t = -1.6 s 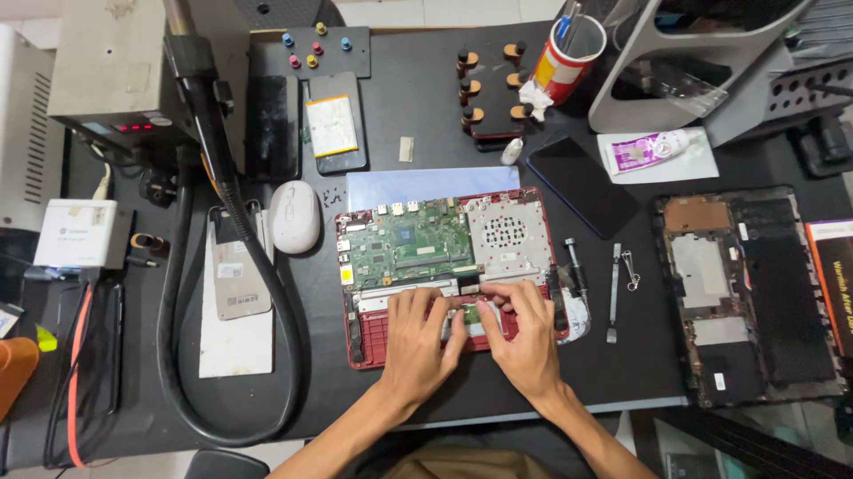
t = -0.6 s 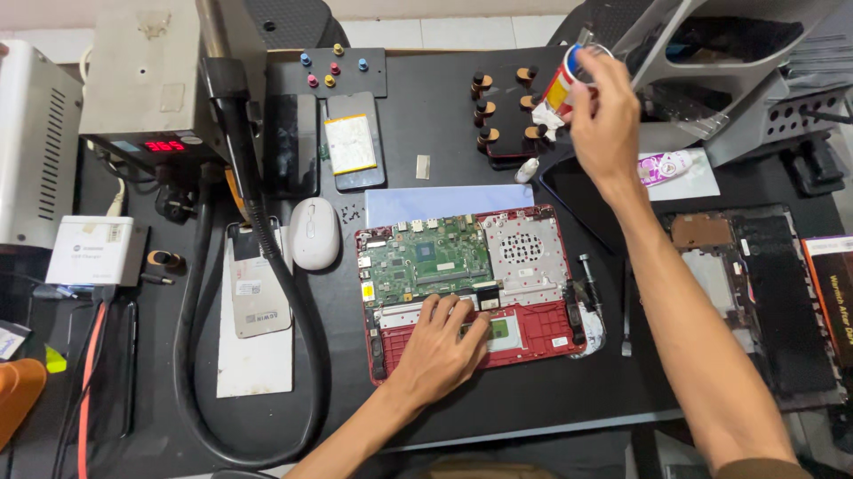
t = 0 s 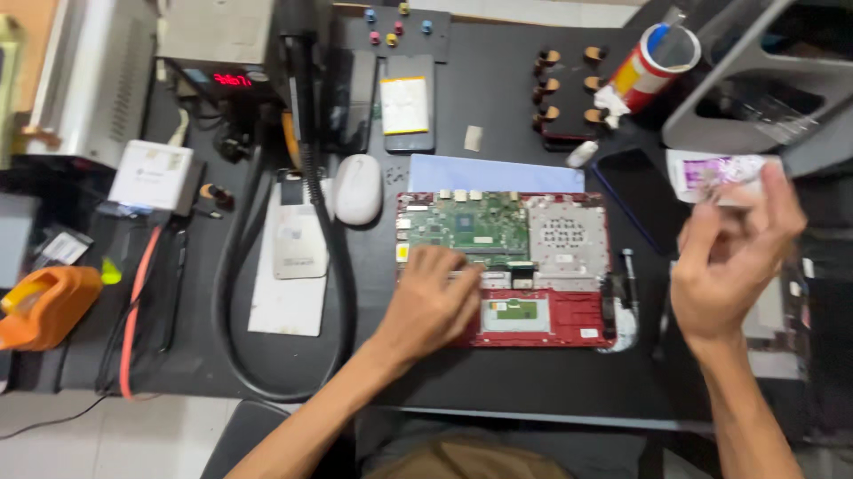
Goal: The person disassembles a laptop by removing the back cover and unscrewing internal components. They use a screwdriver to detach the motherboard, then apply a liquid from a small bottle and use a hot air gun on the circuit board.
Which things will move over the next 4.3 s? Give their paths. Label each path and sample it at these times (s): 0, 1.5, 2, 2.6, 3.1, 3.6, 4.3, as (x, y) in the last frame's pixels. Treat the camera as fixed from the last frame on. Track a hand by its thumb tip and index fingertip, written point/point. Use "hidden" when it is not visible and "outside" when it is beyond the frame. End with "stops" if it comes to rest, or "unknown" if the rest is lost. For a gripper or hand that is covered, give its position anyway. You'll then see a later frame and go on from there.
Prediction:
metal tweezers: (726, 189) (430, 277) (431, 273) (432, 271) (428, 272) (466, 256) (469, 271)
left hand: (473, 293)/(475, 271) (396, 279)/(397, 262) (399, 278)/(399, 263) (401, 271)/(398, 263) (399, 270)/(396, 265) (382, 276)/(382, 257) (408, 333)/(393, 260)
right hand: (704, 207)/(757, 170) (410, 277)/(412, 260) (409, 269)/(415, 261) (408, 269)/(413, 259) (406, 268)/(412, 260) (461, 268)/(458, 232) (447, 282)/(441, 273)

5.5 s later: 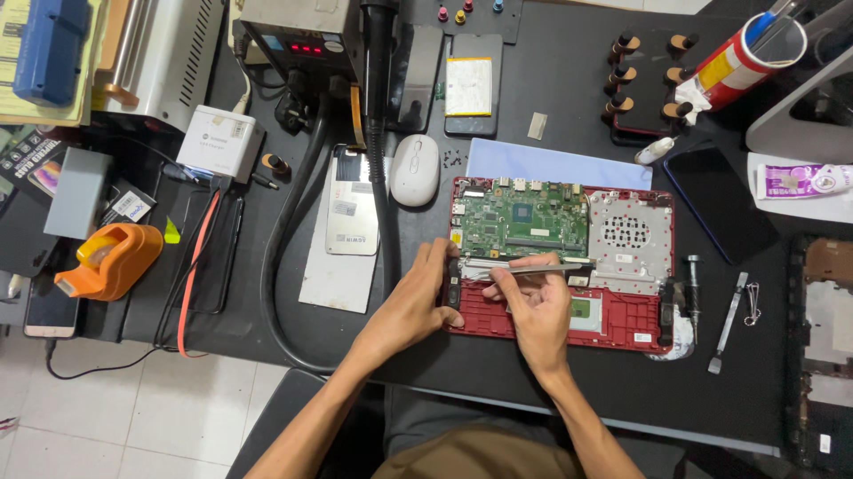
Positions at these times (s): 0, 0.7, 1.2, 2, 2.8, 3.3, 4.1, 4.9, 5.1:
metal tweezers: (533, 269) (542, 268) (541, 269) (526, 291) (534, 290) (582, 289) (574, 303) stops
left hand: (461, 323)/(454, 253) (461, 278)/(453, 250) (470, 299)/(458, 254) (455, 339)/(461, 251) stops
right hand: (497, 274)/(511, 267) (513, 268)/(528, 263) (517, 271)/(519, 262) (506, 295)/(504, 284) (509, 294)/(504, 287) (555, 294)/(553, 282) (551, 305)/(548, 297) stops

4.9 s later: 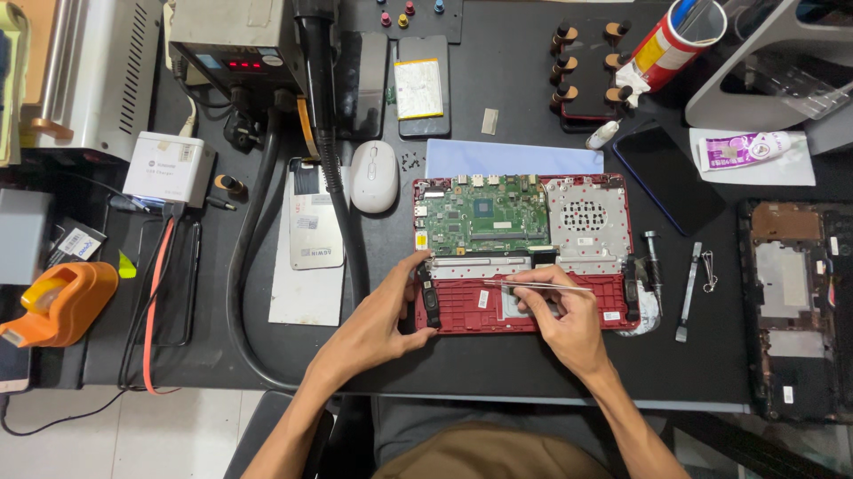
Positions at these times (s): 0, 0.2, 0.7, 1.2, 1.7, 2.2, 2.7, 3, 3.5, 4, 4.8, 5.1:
metal tweezers: (541, 286) (539, 284) (551, 278) (595, 282) (616, 307) (613, 304) (616, 308) (644, 302) (697, 307) (682, 311) (682, 308) (725, 303)
left hand: (433, 336)/(425, 251) (433, 336)/(426, 251) (438, 340)/(428, 243) (448, 301)/(424, 242) (488, 285)/(516, 247) (514, 283)/(520, 272) (515, 291)/(521, 274) (533, 288)/(537, 267) (560, 289)/(580, 267) (588, 290)/(589, 282) (601, 291)/(597, 279) (601, 292)/(598, 280)
right hand: (521, 292)/(517, 283) (521, 290)/(515, 283) (532, 283)/(525, 273) (567, 286)/(570, 273) (591, 306)/(594, 293) (590, 303)/(592, 288) (592, 304)/(591, 292) (617, 300)/(621, 289) (666, 304)/(674, 292) (659, 310)/(662, 298) (663, 306)/(667, 301) (707, 301)/(707, 295)

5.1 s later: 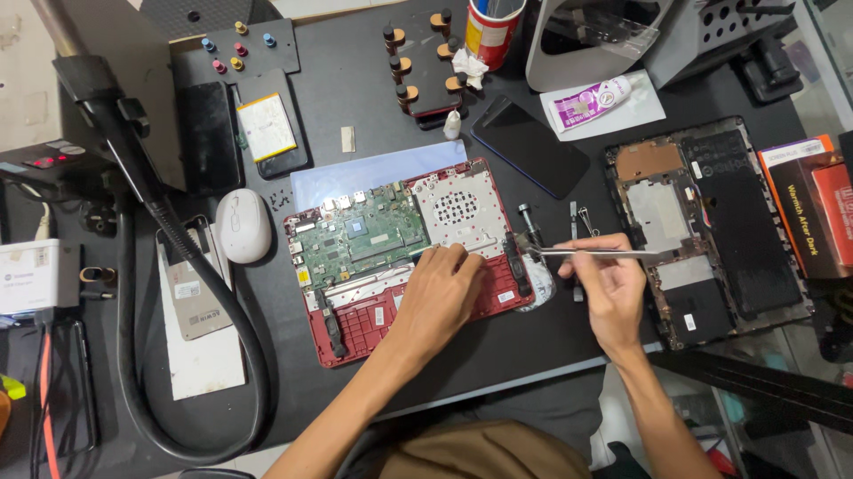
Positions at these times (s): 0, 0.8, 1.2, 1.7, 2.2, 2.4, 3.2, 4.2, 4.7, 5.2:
metal tweezers: (594, 253) (528, 278) (530, 274) (536, 272) (600, 259) (698, 228) (751, 246) (374, 214) (350, 212) (364, 208)
small black laptop speaker with wire: (335, 331) (335, 331) (335, 331) (369, 305) (407, 275) (555, 218) (634, 197) (641, 215) stops
small black laptop speaker with wire: (518, 270) (512, 270) (514, 269) (519, 265) (575, 249) (679, 221) (689, 248) stops
left hand: (481, 276)/(475, 266) (457, 296)/(455, 278) (416, 295)/(413, 270) (336, 327)/(317, 281) (422, 278)/(403, 240) (549, 237)/(563, 194) (649, 242)/(654, 222) (382, 253)/(385, 234) (361, 243)/(360, 230) (367, 239)/(357, 225)
right hand: (579, 255)/(579, 249) (506, 279)/(528, 269) (506, 278)/(532, 269) (512, 275)/(533, 269) (572, 261)/(583, 257) (674, 244)/(690, 243) (736, 256)/(752, 262) (607, 299)/(605, 250) (595, 260)/(591, 216) (555, 225)/(553, 190)

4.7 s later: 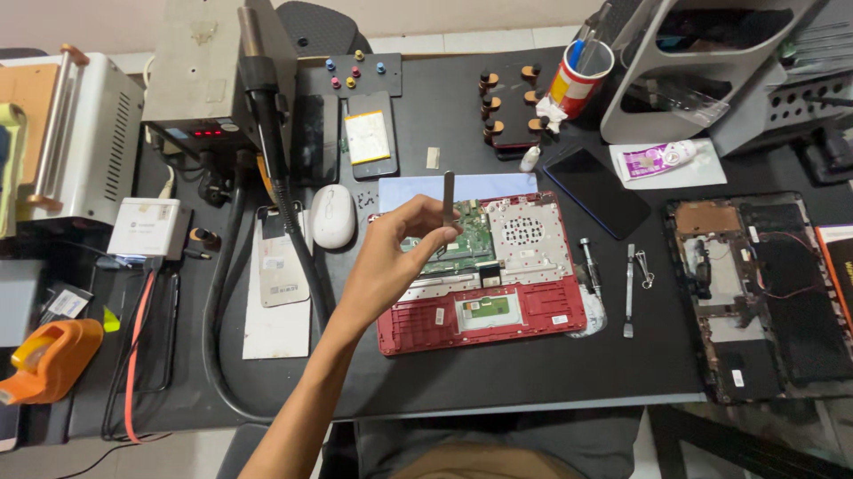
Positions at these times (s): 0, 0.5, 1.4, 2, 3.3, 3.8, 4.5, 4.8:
metal tweezers: (448, 206) (454, 208) (329, 187) (345, 295) hidden hidden hidden hidden
flat metal pry tool: (629, 290) (629, 290) (629, 290) (629, 290) (629, 290) (617, 271) (480, 199) (434, 210)
left hand: (452, 234)/(452, 223) (452, 234)/(444, 222) (347, 212)/(348, 205) (348, 277)/(337, 260) (409, 228)/(410, 212) (357, 224)/(358, 209) (375, 222)/(372, 206) (380, 223)/(378, 209)
right hand: (658, 290)/(659, 250) (624, 253)/(626, 221) (623, 210)/(626, 189) (643, 213)/(647, 197) (625, 247)/(628, 242) (621, 300)/(639, 282) (489, 228)/(486, 209) (447, 221)/(446, 204)

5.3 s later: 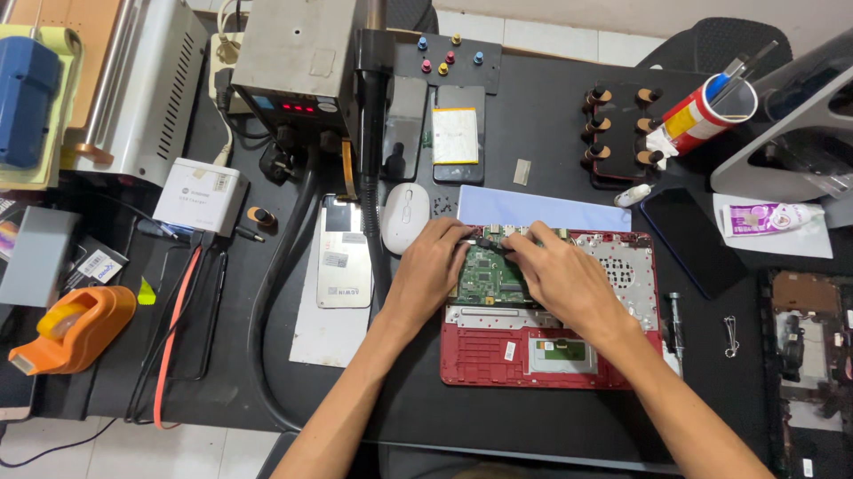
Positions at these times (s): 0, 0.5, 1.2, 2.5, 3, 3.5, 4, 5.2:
flat metal pry tool: (496, 246) (494, 248) (498, 251) (709, 344) (705, 354) (701, 367) (701, 367) hidden
precision screwdriver: (676, 323) (676, 323) (676, 323) (676, 323) (683, 319) (542, 240) (466, 234) (440, 256)
left hand: (467, 246)/(467, 231) (466, 245)/(468, 232) (470, 244)/(472, 231) (473, 249)/(471, 239) (461, 284)/(453, 246) (447, 276)/(429, 233) stops
right hand: (512, 258)/(512, 246) (514, 259)/(506, 248) (513, 260)/(508, 251) (703, 352)/(720, 338) (683, 337)/(697, 316) (531, 259)/(535, 241) (457, 254)/(461, 233) (431, 246)/(453, 234)

